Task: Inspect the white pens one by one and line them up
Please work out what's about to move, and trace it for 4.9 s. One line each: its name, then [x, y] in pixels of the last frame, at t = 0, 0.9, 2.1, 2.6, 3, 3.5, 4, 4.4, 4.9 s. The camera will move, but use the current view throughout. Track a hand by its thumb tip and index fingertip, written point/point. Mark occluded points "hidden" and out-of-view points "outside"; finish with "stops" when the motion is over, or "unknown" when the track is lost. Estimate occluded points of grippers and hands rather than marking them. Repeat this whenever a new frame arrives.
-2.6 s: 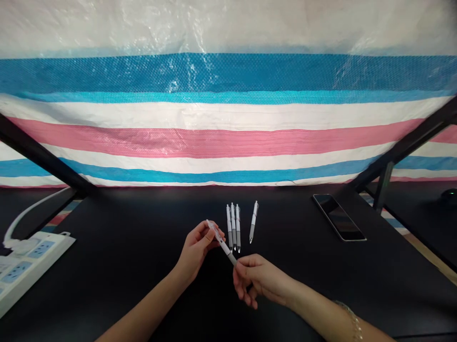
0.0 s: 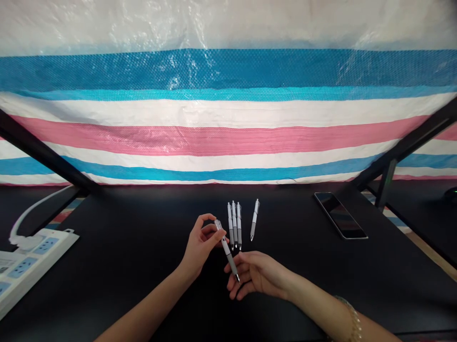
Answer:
white pen with grey grip: [226, 249] [227, 224] stops
white pen with grey grip: [254, 219] [254, 219] [234, 236] [225, 250] stops
left hand: [224, 230]/[217, 220] [228, 212]/[225, 205] [226, 237]/[225, 228] [221, 233]/[223, 232] [219, 228]/[222, 227] stops
right hand: [240, 253]/[227, 272] [238, 263]/[228, 274] [250, 242]/[256, 244] [232, 277]/[233, 292] [235, 268]/[230, 279] [235, 265]/[229, 278] [235, 269]/[230, 278] [235, 269]/[230, 275] [237, 269]/[230, 273]

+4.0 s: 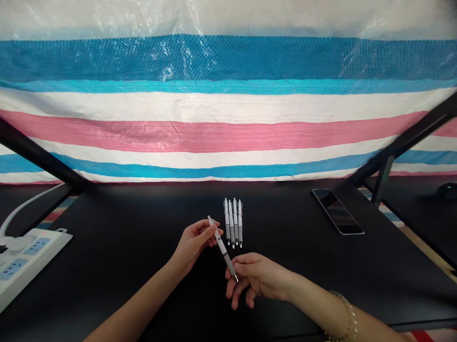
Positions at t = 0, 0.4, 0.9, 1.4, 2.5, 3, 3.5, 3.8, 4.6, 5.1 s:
white pen with grey grip: [223, 248] [223, 249] [223, 247] [216, 241] [223, 247] stops
left hand: [217, 226]/[220, 225] [217, 226]/[220, 225] [216, 225]/[218, 224] [204, 216]/[207, 215] [216, 227]/[214, 231] [219, 233]/[216, 235] stops
right hand: [233, 267]/[228, 276] [233, 268]/[228, 274] [234, 268]/[228, 271] [235, 285]/[237, 276] [234, 279]/[239, 271] [233, 272]/[237, 274] [234, 268]/[234, 264] [235, 261]/[230, 270] [234, 266]/[235, 271] [233, 264]/[236, 279]

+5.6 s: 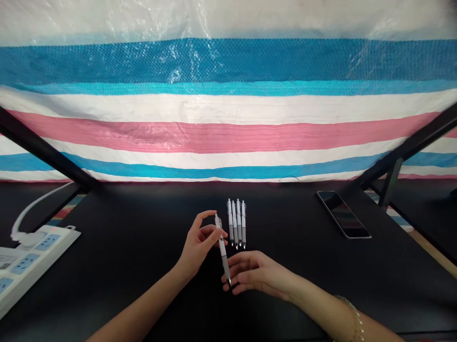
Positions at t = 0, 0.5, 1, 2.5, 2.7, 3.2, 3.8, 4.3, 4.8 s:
white pen with grey grip: [231, 222] [231, 222] [231, 222] [231, 222] [230, 224] [233, 225] [234, 226] [237, 227] [241, 226]
white pen with grey grip: [223, 249] [224, 250] [223, 247] [227, 229] [226, 228] [229, 228] [231, 230] [232, 229] [237, 228]
white pen with grey grip: [235, 224] [235, 224] [235, 224] [235, 224] [234, 224] [237, 226] [238, 228] [241, 227] [245, 227]
white pen with grey grip: [239, 222] [239, 222] [239, 222] [239, 222] [238, 225] [241, 225] [243, 227] [245, 227] [249, 226]
white pen with grey grip: [243, 224] [243, 224] [243, 224] [244, 231] [244, 229] [247, 230] [248, 230] [249, 229] [254, 228]
left hand: [222, 230]/[217, 213] [222, 229]/[217, 218] [221, 226]/[215, 215] [229, 255]/[233, 228] [229, 250]/[234, 230] [234, 252]/[240, 236] [238, 253]/[244, 241] [239, 253]/[244, 239] [235, 251]/[246, 240]
right hand: [237, 284]/[225, 268] [239, 284]/[226, 272] [241, 279]/[226, 270] [250, 252]/[243, 225] [245, 261]/[239, 227] [242, 256]/[236, 231] [246, 255]/[238, 240] [249, 259]/[240, 238] [255, 254]/[245, 233]

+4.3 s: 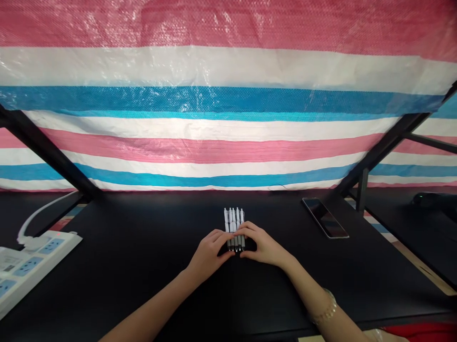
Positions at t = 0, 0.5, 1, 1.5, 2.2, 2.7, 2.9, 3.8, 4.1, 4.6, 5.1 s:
white pen with grey grip: [227, 229] [231, 228] [231, 227] [232, 226] [230, 230] [220, 241] [218, 238] [222, 245] stops
left hand: [233, 251]/[238, 238] [229, 249]/[239, 238] [219, 239]/[229, 231] [212, 234]/[218, 228] [211, 230]/[213, 224] [220, 229]/[222, 225] [217, 228]/[220, 225] [223, 232]/[223, 231] [222, 230]/[222, 229] stops
right hand: [242, 256]/[234, 237] [247, 251]/[238, 232] [259, 224]/[250, 221] [247, 246]/[233, 239] [230, 260]/[231, 263] [230, 277]/[225, 280] [232, 259]/[226, 257] [228, 259]/[220, 271] [229, 261]/[222, 269] [229, 264]/[222, 268] [227, 273]/[227, 277]

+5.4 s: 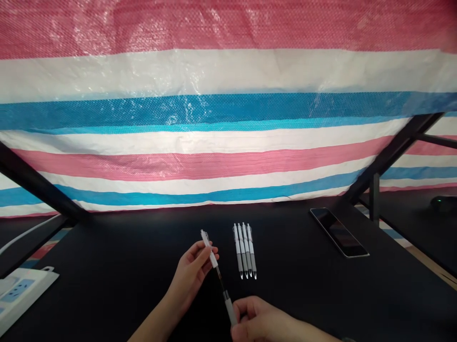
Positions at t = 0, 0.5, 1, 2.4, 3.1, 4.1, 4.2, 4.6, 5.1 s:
white pen with grey grip: [218, 272] [217, 272] [223, 279] [224, 271] [223, 270] [224, 280] stops
left hand: [211, 247]/[211, 245] [211, 247]/[209, 246] [222, 260]/[219, 262] [219, 258]/[220, 255] [220, 260]/[221, 256] [223, 263]/[218, 241] [223, 262]/[217, 241] stops
right hand: [232, 337]/[239, 327] outside/[240, 328] [232, 315]/[239, 314] [236, 288]/[230, 309] [235, 288]/[227, 300] [239, 308]/[222, 300] stops

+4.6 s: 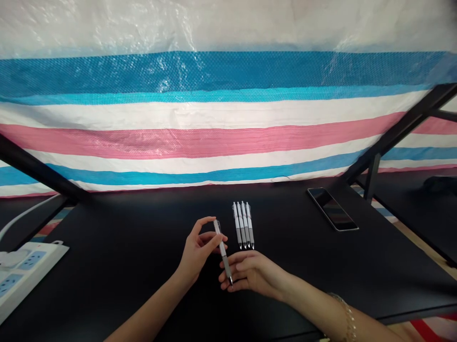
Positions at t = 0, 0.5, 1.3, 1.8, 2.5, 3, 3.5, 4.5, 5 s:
white pen with grey grip: [237, 225] [237, 225] [237, 225] [237, 225] [240, 235] [216, 245] [226, 244] stops
white pen with grey grip: [223, 251] [223, 251] [220, 240] [228, 219] stops
left hand: [222, 235]/[216, 218] [220, 234]/[214, 219] [218, 225]/[210, 212] [231, 207]/[227, 196] [223, 225]/[224, 221] [212, 216]/[216, 212] [220, 224]/[227, 221] [219, 222]/[224, 221] [219, 222]/[223, 221]
right hand: [237, 270]/[223, 267] [238, 271]/[223, 267] [236, 270]/[226, 274] [244, 252]/[233, 246] [253, 251]/[243, 248] [236, 279]/[227, 249] [233, 264]/[230, 280] [235, 258]/[228, 266] [236, 261]/[229, 272]

